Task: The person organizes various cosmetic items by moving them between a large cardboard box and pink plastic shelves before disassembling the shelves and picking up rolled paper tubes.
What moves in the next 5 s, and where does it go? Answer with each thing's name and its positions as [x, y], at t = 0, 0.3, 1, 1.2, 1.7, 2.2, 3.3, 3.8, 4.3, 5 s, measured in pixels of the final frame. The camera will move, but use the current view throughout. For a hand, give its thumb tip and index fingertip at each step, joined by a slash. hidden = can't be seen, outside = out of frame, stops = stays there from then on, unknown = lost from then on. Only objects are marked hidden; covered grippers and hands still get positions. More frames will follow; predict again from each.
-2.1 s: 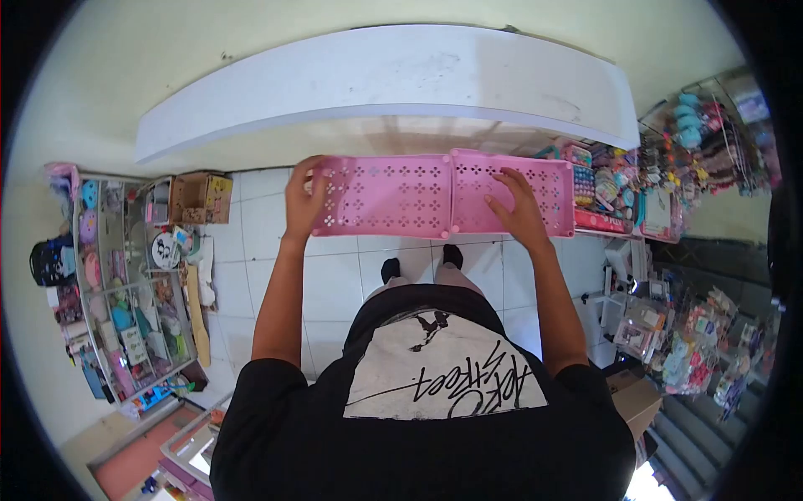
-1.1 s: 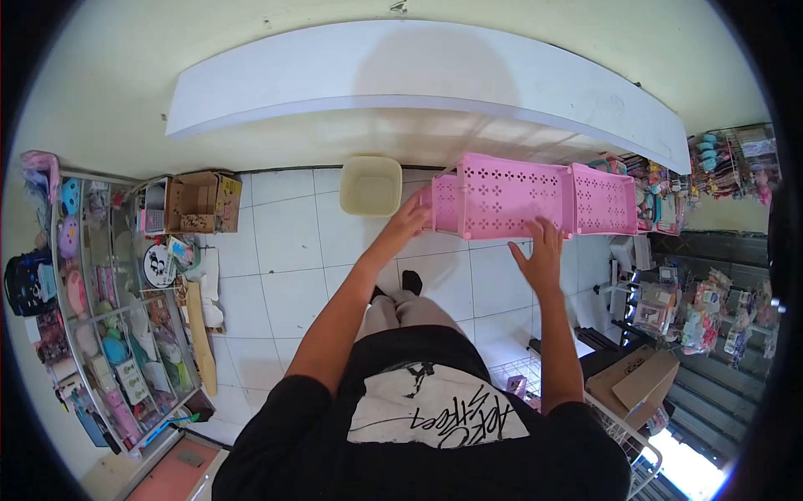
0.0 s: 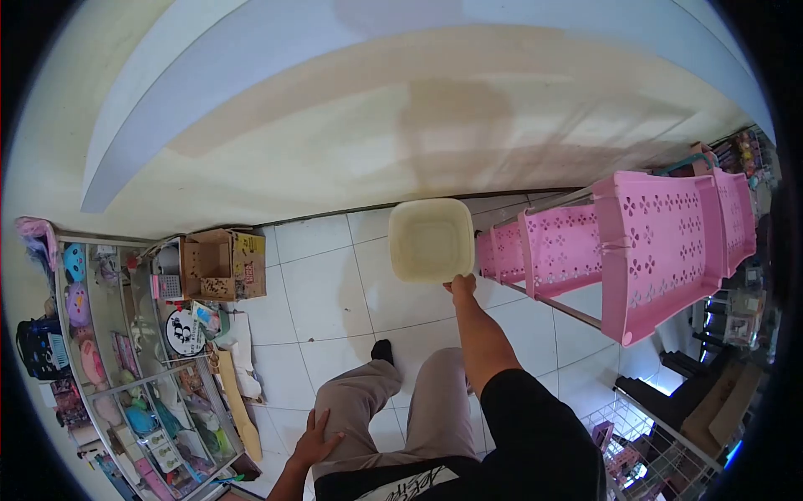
pale yellow plastic bin: [432, 240] [446, 261] stops
left hand: [344, 437]/[324, 411] [347, 441]/[329, 413] [398, 419]/[391, 397] [469, 404]/[451, 381] [644, 351]/[630, 344] [743, 371]/[743, 367] unknown
right hand: [458, 275]/[456, 271] [473, 291]/[471, 292] [488, 491]/[483, 485] [504, 477]/[499, 471] [644, 436]/[638, 434] unknown

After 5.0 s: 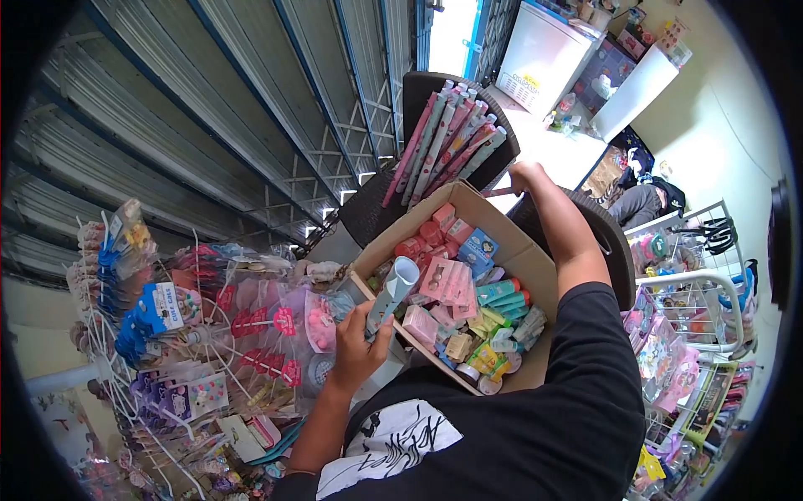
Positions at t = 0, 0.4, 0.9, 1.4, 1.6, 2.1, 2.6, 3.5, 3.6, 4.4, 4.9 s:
light blue paper roll: [391, 294] [388, 302] [361, 323] [355, 497] outside outside outside outside outside outside outside
pink patterned paper roll: [499, 192] [505, 177] [551, 169] outside outside outside outside outside outside outside outside
left hand: [388, 320]/[380, 309] [390, 329]/[382, 319] [382, 349]/[378, 336] [364, 498]/[361, 498] outside outside outside outside outside outside outside
right hand: [509, 186]/[520, 176] [514, 154]/[520, 147] [508, 151]/[512, 164] outside outside outside outside outside outside outside outside

